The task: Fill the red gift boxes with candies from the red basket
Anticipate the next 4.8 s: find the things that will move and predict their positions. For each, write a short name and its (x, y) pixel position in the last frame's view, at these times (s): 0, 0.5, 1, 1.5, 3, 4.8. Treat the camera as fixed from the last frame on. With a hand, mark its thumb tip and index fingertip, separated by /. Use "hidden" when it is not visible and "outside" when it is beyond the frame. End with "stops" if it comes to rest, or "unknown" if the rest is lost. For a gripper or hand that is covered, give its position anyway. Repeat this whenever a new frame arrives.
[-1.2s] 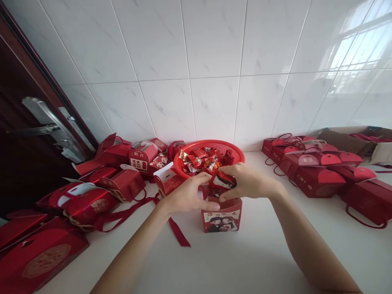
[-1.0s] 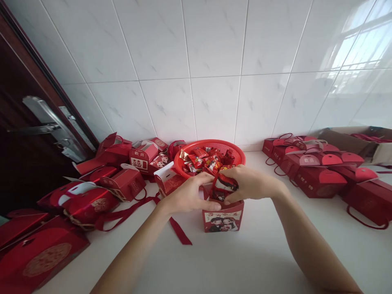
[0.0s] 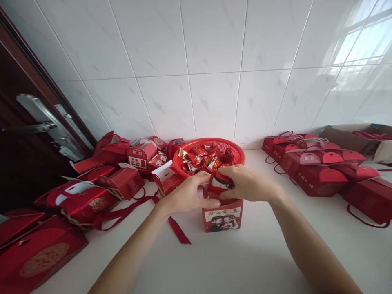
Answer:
red gift box with cartoon couple picture: (222, 211) (222, 211) (224, 211) (224, 212) (254, 199) (346, 201)
left hand: (220, 203)/(219, 185) (221, 204)/(223, 176) (223, 207)/(228, 177) (222, 203)/(226, 178) (231, 211)/(239, 200) unknown
right hand: (221, 195)/(229, 186) (228, 197)/(234, 196) (225, 197)/(220, 203) (221, 191)/(221, 203) (272, 180)/(267, 184) (246, 230)/(236, 223)

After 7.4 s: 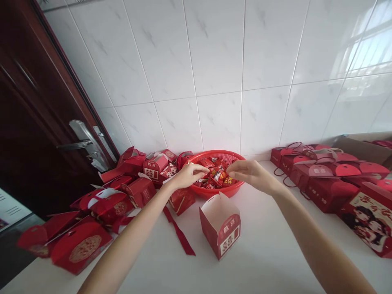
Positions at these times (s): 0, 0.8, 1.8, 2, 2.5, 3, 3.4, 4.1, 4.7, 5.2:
white and red wrapped candy: hidden hidden hidden hidden (213, 171) (220, 165) (227, 164) (227, 162) stops
gold wrapped candy: hidden hidden hidden hidden hidden hidden (214, 175) (213, 176) (216, 162) (215, 163)
right hand: (228, 175)/(226, 175) (219, 170)/(219, 171) (219, 172)/(222, 174) (221, 172)/(224, 174) (220, 172)/(220, 172) (220, 164)/(225, 168) (226, 161)/(232, 165) (224, 161)/(227, 164) (223, 160)/(224, 163) (223, 160)/(222, 162)

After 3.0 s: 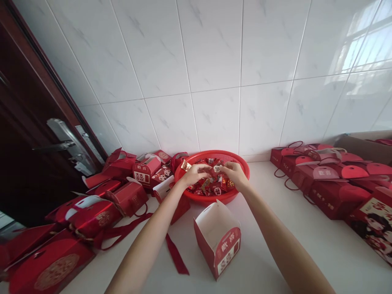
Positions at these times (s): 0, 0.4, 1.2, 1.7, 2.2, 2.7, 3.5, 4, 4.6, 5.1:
white and red wrapped candy: (217, 168) (224, 167) (225, 165) (225, 164) (224, 163) (228, 163) (222, 165) (229, 162) (227, 163) (224, 163)
gold wrapped candy: hidden (211, 177) (209, 179) (213, 164) (211, 166) (212, 167) (212, 165) (219, 166) (220, 169) (218, 169)
red wrapped candy: hidden hidden hidden hidden hidden hidden hidden hidden (202, 180) (206, 168)
left hand: (209, 176)/(213, 171) (203, 185)/(207, 180) (206, 189)/(207, 182) (207, 167)/(208, 163) (204, 166)/(207, 161) (203, 166)/(205, 162) (206, 167)/(207, 162) (196, 165)/(200, 167) (203, 175)/(200, 174) (204, 167)/(203, 167)
right hand: (217, 167)/(223, 172) (224, 164)/(230, 168) (222, 164)/(225, 167) (220, 163)/(221, 165) (220, 162)/(220, 165) (222, 160)/(223, 163) (217, 164)/(219, 165) (223, 160)/(225, 163) (224, 162)/(225, 159) (220, 162)/(221, 162)

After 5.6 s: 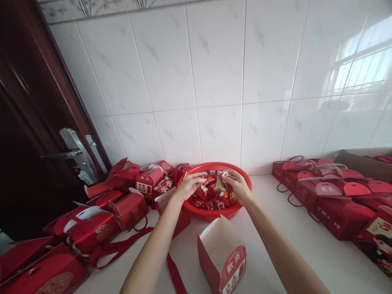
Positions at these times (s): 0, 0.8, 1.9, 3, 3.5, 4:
red gift box with rounded flaps: (222, 257) (222, 257) (218, 256) (214, 258) (213, 254) (214, 249)
white and red wrapped candy: (225, 176) (231, 174) (214, 211) hidden hidden hidden
gold wrapped candy: (220, 183) (228, 190) (216, 240) hidden hidden hidden
red wrapped candy: (208, 181) (214, 205) hidden hidden hidden hidden
left hand: (206, 175)/(204, 173) (213, 200)/(202, 210) (199, 249)/(201, 237) (206, 240)/(198, 239) (203, 245)/(196, 238) (203, 234)/(203, 215)
right hand: (221, 174)/(224, 173) (228, 181)/(225, 174) (221, 215)/(223, 223) (223, 257)/(214, 265) (234, 253)/(230, 259) (239, 251)/(230, 224)

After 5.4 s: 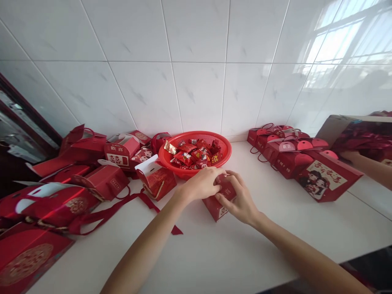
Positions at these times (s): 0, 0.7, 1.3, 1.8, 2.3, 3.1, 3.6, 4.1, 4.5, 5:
red gift box with rounded flaps: (220, 197) (248, 189) (379, 223) hidden hidden hidden hidden hidden hidden hidden
red gift box with cord handles: (105, 182) (105, 182) (105, 182) (105, 182) (105, 182) (105, 182) (104, 184) (93, 188) (202, 202) (214, 200)
left hand: (219, 186)/(229, 181) (242, 197)/(246, 177) (242, 196)/(247, 190) (242, 197)/(247, 194) (243, 204)/(248, 199) (108, 169)/(113, 167) (92, 174)/(90, 167) (49, 159)/(63, 145) (177, 187)/(188, 181) (202, 203)/(209, 193)
right hand: (217, 193)/(220, 184) (250, 191)/(248, 174) (376, 214)/(391, 207) unknown

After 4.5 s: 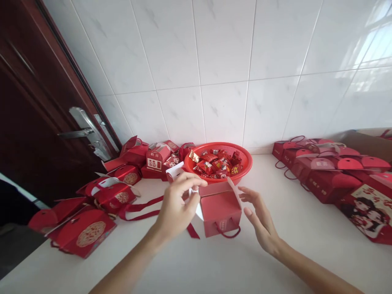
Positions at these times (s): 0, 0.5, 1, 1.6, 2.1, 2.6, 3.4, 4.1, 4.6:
red gift box with cord handles: (219, 209) (232, 210) (231, 208) (233, 209) (233, 203) (236, 203) (227, 204) stops
left hand: (198, 191)/(208, 187) (219, 210)/(227, 202) (226, 213)/(232, 216) (229, 215)/(232, 205) (228, 218)/(234, 198) (237, 210)/(233, 188) (222, 204)/(222, 189) (221, 158)/(217, 152) (222, 159)/(220, 157)
right hand: (248, 207)/(241, 190) (232, 221)/(226, 201) (234, 218)/(226, 203) (235, 215)/(226, 200) (233, 213)/(231, 194) (246, 202)/(246, 205) (252, 200)/(245, 194) (250, 191)/(244, 194) (250, 192)/(244, 192)

